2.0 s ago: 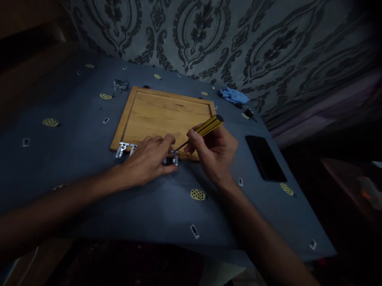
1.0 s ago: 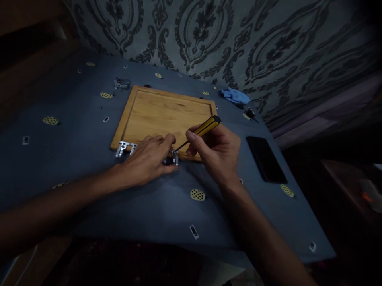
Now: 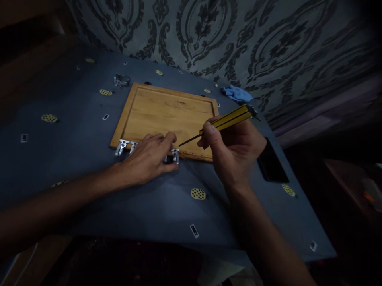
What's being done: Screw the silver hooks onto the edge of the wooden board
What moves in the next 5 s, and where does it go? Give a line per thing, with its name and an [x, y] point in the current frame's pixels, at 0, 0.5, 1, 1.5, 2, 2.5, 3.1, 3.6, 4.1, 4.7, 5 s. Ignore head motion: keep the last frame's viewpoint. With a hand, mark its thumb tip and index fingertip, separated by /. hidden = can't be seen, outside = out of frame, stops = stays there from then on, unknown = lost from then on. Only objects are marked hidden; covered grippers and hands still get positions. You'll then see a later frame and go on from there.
yellow and black screwdriver: [217, 126] [205, 130] [203, 131] [202, 132] [208, 131] [203, 132] [202, 131] [203, 134] [212, 128] [203, 131] [201, 131]
right hand: [198, 123]/[205, 126] [188, 127]/[198, 134] [185, 135]/[189, 127] [182, 134]/[190, 136] [192, 128]/[197, 132] [187, 130]/[192, 134] [194, 129]/[190, 129] [187, 129]/[194, 135] [202, 123]/[205, 126] [189, 129]/[194, 133] [185, 134]/[187, 127]

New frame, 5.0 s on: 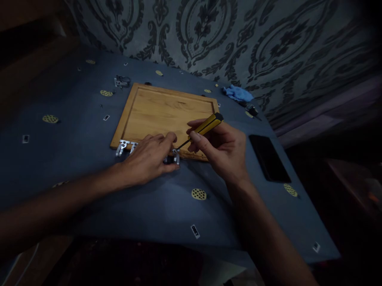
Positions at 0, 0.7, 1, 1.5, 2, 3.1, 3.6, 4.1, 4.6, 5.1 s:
yellow and black screwdriver: [202, 131] [203, 132] [213, 130] [205, 132] [202, 132] [204, 133] [215, 131] [206, 133] [203, 130] [203, 132]
right hand: [185, 134]/[188, 127] [183, 132]/[197, 140] [196, 127]/[202, 132] [189, 131]/[197, 137] [185, 132]/[191, 133] [184, 131]/[196, 138] [194, 126]/[205, 134] [186, 129]/[197, 136] [190, 131]/[189, 127] [183, 133]/[192, 135]

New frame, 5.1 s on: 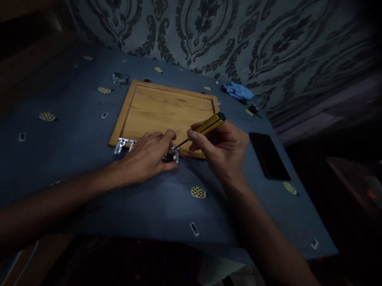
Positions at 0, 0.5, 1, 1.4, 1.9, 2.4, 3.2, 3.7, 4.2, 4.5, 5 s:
yellow and black screwdriver: [202, 130] [203, 131] [208, 129] [205, 128] [204, 128] [205, 128] [205, 128] [204, 131] [210, 130] [207, 132] [203, 130]
left hand: [174, 164]/[174, 145] [174, 163]/[174, 143] [174, 164]/[174, 143] [174, 164]/[174, 143] [172, 159]/[172, 132] [176, 166]/[178, 141] [175, 164]/[179, 139] [174, 163]/[176, 145] stops
right hand: [182, 130]/[191, 132] [185, 128]/[196, 137] [191, 124]/[199, 131] [188, 125]/[197, 134] [187, 125]/[198, 137] [189, 126]/[198, 138] [191, 127]/[199, 138] [191, 128]/[198, 140] [196, 128]/[197, 131] [193, 128]/[195, 134] [188, 131]/[189, 128]

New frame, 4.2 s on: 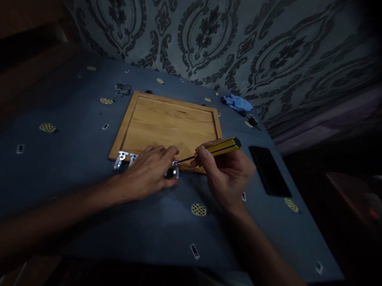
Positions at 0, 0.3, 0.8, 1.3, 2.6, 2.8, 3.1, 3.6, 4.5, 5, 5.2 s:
yellow and black screwdriver: [211, 151] [208, 152] [204, 151] [204, 150] [205, 151] [206, 151] [204, 150] [203, 153] [201, 154] stops
right hand: [197, 148]/[198, 150] [194, 148]/[196, 152] [189, 151]/[190, 148] [185, 152]/[191, 149] [188, 151]/[192, 148] [193, 150]/[192, 142] [197, 150]/[192, 141] [187, 153]/[195, 152] [185, 155]/[203, 162] [182, 155]/[196, 156] [183, 157]/[188, 148]

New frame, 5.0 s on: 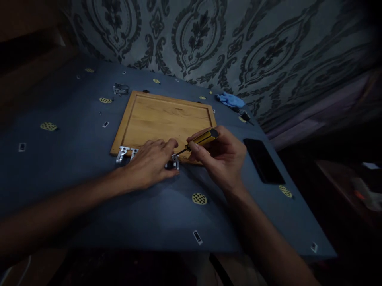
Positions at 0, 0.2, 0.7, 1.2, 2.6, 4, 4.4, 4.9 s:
yellow and black screwdriver: [199, 142] [198, 141] [199, 142] [213, 138] [201, 140] stops
right hand: [182, 142]/[195, 144] [183, 144]/[187, 137] [181, 143]/[189, 143] [199, 134]/[202, 135] [186, 141]/[189, 139] [188, 140]/[190, 137] [188, 138]/[190, 140] [190, 140]/[189, 136]

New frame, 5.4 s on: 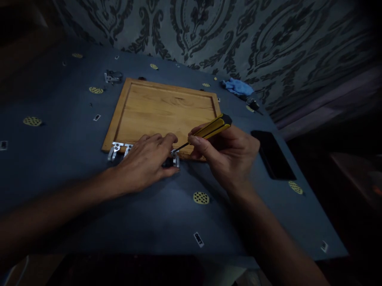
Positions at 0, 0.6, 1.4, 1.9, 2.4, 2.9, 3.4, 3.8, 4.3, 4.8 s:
yellow and black screwdriver: [205, 134] [208, 135] [206, 136] [205, 134] [219, 130] [211, 132] [208, 133] stops
right hand: [183, 135]/[192, 139] [190, 134]/[199, 139] [187, 135]/[195, 144] [188, 135]/[192, 141] [202, 130]/[200, 131] [197, 131]/[197, 133] [192, 133]/[195, 137] [195, 131]/[196, 135] [193, 130]/[196, 135] [190, 130]/[196, 138]

